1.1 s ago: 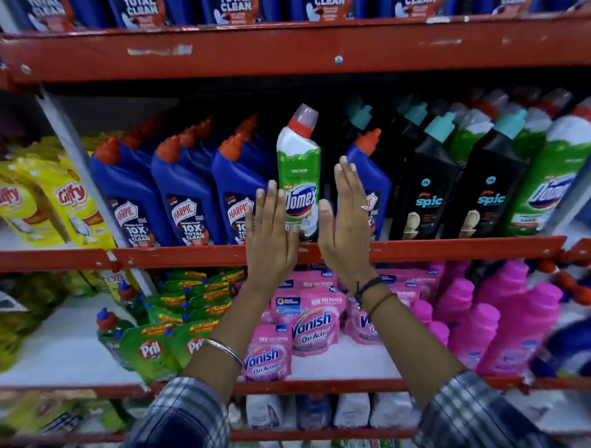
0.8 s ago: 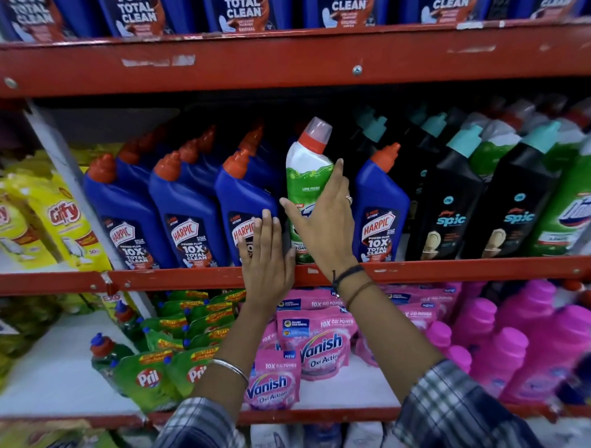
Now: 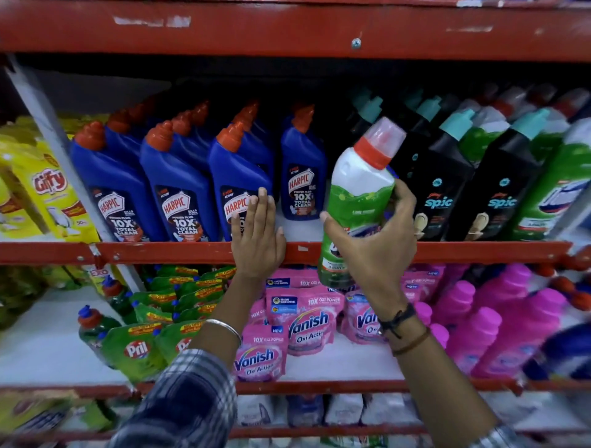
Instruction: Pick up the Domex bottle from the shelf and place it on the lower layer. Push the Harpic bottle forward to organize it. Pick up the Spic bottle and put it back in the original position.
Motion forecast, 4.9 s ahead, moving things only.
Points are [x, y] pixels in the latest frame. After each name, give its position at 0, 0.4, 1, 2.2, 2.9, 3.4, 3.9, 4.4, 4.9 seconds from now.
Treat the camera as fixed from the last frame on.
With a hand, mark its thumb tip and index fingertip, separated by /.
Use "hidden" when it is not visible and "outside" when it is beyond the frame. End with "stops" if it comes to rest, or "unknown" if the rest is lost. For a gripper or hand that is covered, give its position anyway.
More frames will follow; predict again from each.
green and white Domex bottle: [358, 205] [355, 305] [344, 331] stops
blue Harpic bottle: [372, 188] [372, 188] [372, 188] [366, 188] [308, 186] stops
black Spic bottle with teal cap: [500, 181] [500, 181] [500, 181] [500, 181] [500, 181] [500, 181] [499, 181] [530, 163] [400, 162]
right hand: [325, 214]/[384, 179] [334, 308]/[369, 282] [325, 337]/[357, 312] [335, 205]/[397, 185] [281, 204]/[343, 184] [442, 202]/[459, 200] [464, 203]/[527, 196] [483, 184]/[561, 173] [363, 185]/[426, 162]

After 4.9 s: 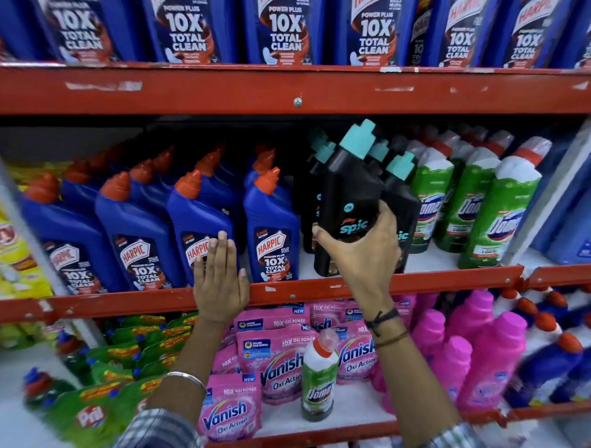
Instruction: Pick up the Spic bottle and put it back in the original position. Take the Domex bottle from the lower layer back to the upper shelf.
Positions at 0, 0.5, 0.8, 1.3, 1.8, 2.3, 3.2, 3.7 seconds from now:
green and white Domex bottle: [319, 376] [319, 376] [319, 376] [317, 370] [320, 370] [382, 300] [449, 202] [450, 206]
black Spic bottle with teal cap: [349, 201] [330, 217] stops
right hand: [316, 225]/[374, 200] [302, 237]/[363, 216] [305, 245]/[360, 227] [288, 375]/[329, 342] [297, 389]/[328, 371] [345, 326]/[387, 305] [420, 218]/[472, 207] [424, 222]/[475, 213]

